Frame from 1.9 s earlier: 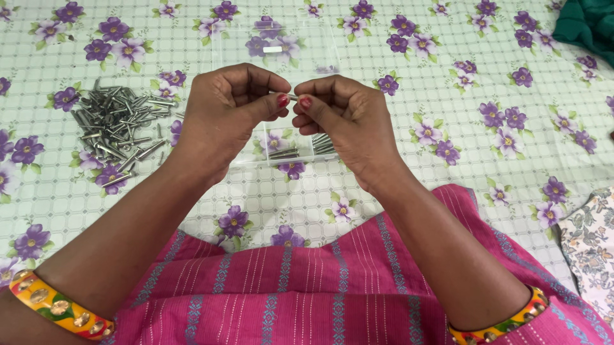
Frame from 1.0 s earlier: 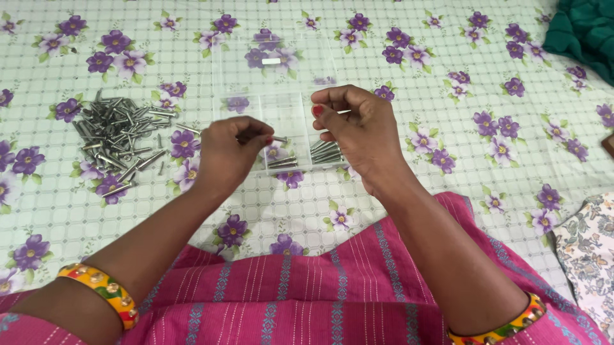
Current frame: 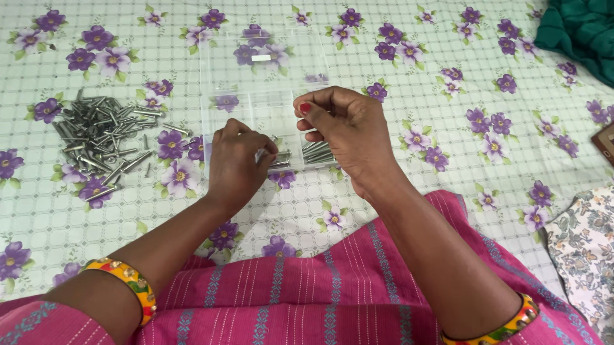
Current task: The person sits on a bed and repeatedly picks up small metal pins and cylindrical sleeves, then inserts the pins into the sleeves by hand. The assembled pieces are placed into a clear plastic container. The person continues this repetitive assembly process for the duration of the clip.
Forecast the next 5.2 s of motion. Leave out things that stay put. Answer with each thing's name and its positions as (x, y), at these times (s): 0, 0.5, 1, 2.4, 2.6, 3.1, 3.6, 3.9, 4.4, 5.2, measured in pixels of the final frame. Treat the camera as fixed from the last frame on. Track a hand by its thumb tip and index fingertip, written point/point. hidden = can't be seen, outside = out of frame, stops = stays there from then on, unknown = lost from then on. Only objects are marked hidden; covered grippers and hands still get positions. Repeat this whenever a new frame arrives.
silver metal screw: (176, 128) (176, 128) (176, 128) (176, 128) (176, 128) (176, 128) (176, 128) (176, 128) (176, 128) (244, 127)
left hand: (272, 155)/(273, 151) (273, 154)/(271, 156) (267, 152)/(267, 154) (262, 153)/(271, 155) (261, 154)/(270, 157) (266, 146)/(272, 146) (104, 170)/(117, 152) (107, 167)/(109, 154) (123, 143)/(120, 141) (193, 140)/(189, 134)
right hand: (303, 106)/(296, 105) (304, 106)/(297, 106) (332, 87)/(323, 85) (334, 87)/(325, 86) (332, 87)/(324, 86) (324, 91)/(318, 90) (324, 95)/(314, 92) (319, 93)/(311, 92) (315, 100)/(307, 99) (314, 99)/(308, 100)

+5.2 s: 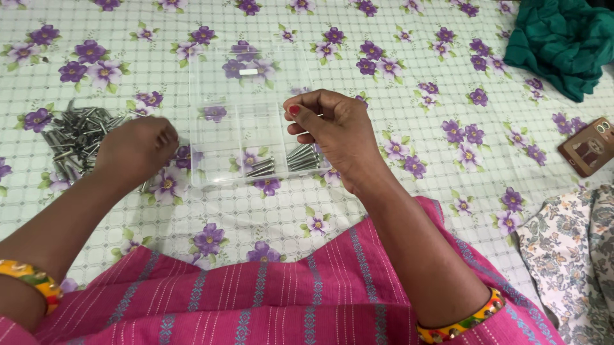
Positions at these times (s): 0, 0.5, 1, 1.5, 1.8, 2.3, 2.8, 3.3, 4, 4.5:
silver metal screw: (220, 136) (262, 135) (267, 122) (269, 122) (274, 127) (282, 127) (283, 127) (282, 144) (276, 153) (279, 151)
left hand: (177, 146)/(173, 141) (255, 138)/(257, 132) (258, 127)/(266, 122) (254, 128)/(260, 117) (266, 136)/(271, 123) (266, 134)/(271, 126) (268, 136)/(276, 125) (277, 154)/(272, 150) (268, 159)/(265, 159) (257, 156)/(266, 156)
right hand: (294, 108)/(289, 109) (272, 138)/(266, 128) (286, 117)/(280, 122) (314, 103)/(300, 105) (292, 128)/(287, 119) (289, 133)/(287, 122) (295, 132)/(291, 116) (294, 144)/(284, 138) (288, 154)/(287, 154) (288, 155)/(286, 153)

